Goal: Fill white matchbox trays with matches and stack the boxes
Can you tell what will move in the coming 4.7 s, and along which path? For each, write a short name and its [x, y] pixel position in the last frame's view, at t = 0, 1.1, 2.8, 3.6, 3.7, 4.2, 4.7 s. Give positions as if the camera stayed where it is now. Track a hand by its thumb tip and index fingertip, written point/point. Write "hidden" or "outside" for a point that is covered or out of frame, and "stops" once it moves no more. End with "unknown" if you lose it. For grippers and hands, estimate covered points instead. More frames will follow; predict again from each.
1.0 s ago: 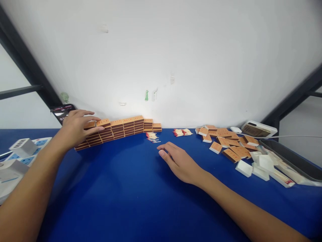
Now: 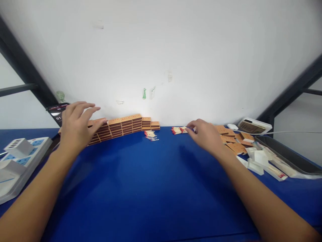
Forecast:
white matchbox tray: [243, 162] [243, 162] [243, 162] [238, 165] [234, 167] [145, 158] [145, 154]
left hand: [105, 119]/[101, 112] [145, 154]/[144, 154] [145, 156]/[144, 155] [147, 159]/[146, 158] [148, 160]/[148, 159] [153, 166]/[148, 157] [144, 164]/[144, 156]
right hand: [187, 129]/[187, 130] [214, 135]/[225, 139] [218, 141]/[219, 135] [234, 166]/[241, 172] [229, 165]/[233, 171] [152, 139]/[157, 144] [158, 140]/[160, 142]

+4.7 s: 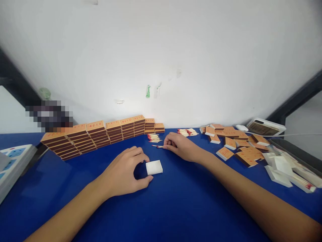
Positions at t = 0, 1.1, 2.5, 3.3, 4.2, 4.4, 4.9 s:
white matchbox tray: [154, 167] [155, 162] [152, 158] [151, 157] [153, 159] [153, 158] [151, 156]
red-tipped match: hidden hidden [156, 146] [151, 159] hidden hidden hidden
red-tipped match: hidden hidden hidden hidden [155, 142] [155, 143] [153, 150]
left hand: [151, 176]/[149, 165] [151, 167]/[152, 160] [148, 163]/[149, 156] [147, 162]/[148, 156] [149, 164]/[149, 156] [149, 164]/[149, 156] [147, 162]/[147, 155]
right hand: [164, 145]/[166, 148] [160, 147]/[160, 147] [161, 146]/[160, 146] [156, 155]/[157, 157] [159, 143]/[156, 143] [159, 143]/[159, 144] [157, 148]/[159, 150]

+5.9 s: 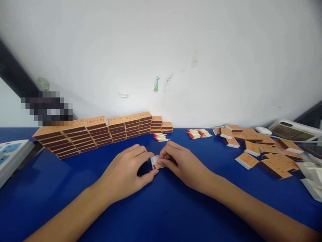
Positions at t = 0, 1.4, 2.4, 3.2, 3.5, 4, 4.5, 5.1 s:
red-tipped match: hidden hidden [162, 141] [160, 142] [161, 144] [154, 155] [155, 158] hidden
left hand: [155, 168]/[155, 162] [151, 163]/[151, 156] [153, 166]/[154, 157] [154, 167]/[153, 157] [153, 166]/[152, 156] [151, 164]/[150, 157] [152, 164]/[150, 159] [152, 165]/[151, 156]
right hand: [160, 159]/[162, 162] [165, 144]/[165, 148] [168, 140]/[167, 142] [163, 142]/[163, 143] [165, 141]/[165, 145] [158, 151]/[159, 155] [159, 151]/[160, 156] [165, 143]/[162, 142]

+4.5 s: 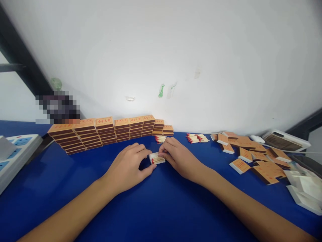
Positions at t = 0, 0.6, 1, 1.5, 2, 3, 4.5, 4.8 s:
red-tipped match: hidden hidden [162, 142] [163, 144] [163, 147] [162, 150] hidden hidden
right hand: [161, 152]/[162, 157] [167, 145]/[163, 144] [168, 144]/[165, 143] [167, 145]/[167, 146] [168, 144]/[168, 148] [166, 147]/[167, 152] [167, 144]/[161, 142] [167, 145]/[163, 143]

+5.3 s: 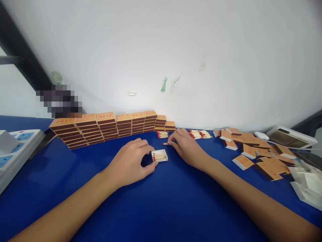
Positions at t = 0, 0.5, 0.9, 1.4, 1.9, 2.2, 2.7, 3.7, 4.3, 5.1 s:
white matchbox tray: [159, 156] [159, 155] [159, 155] [159, 156] [159, 156] [159, 156] [159, 156] [154, 148] stops
small pinch of matches: [166, 144] [165, 146] [165, 143] [166, 143] [167, 145] [165, 144] [159, 153] hidden hidden hidden
small pinch of matches: hidden hidden hidden hidden hidden hidden hidden [163, 138] [154, 146] hidden
left hand: [156, 160]/[155, 155] [155, 160]/[154, 155] [155, 160]/[155, 155] [156, 160]/[155, 155] [156, 160]/[155, 155] [156, 160]/[155, 154] [156, 160]/[154, 156] [151, 153]/[150, 147] stops
right hand: [169, 141]/[169, 145] [167, 145]/[170, 145] [169, 142]/[172, 145] [170, 141]/[172, 145] [169, 144]/[173, 146] [167, 144]/[170, 147] [162, 149]/[164, 152] [168, 137]/[168, 140] [158, 144]/[159, 146] [168, 137]/[167, 138]

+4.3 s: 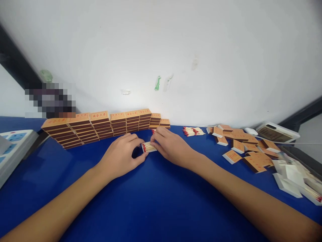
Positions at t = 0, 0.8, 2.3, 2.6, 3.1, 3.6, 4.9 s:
red-tipped match: hidden [157, 135] [151, 140] [149, 145] hidden hidden hidden
right hand: [152, 142]/[153, 144] [163, 135]/[162, 136] [156, 138]/[156, 141] [154, 141]/[154, 143] [162, 135]/[161, 137] [161, 136]/[162, 138] [161, 136]/[158, 136]

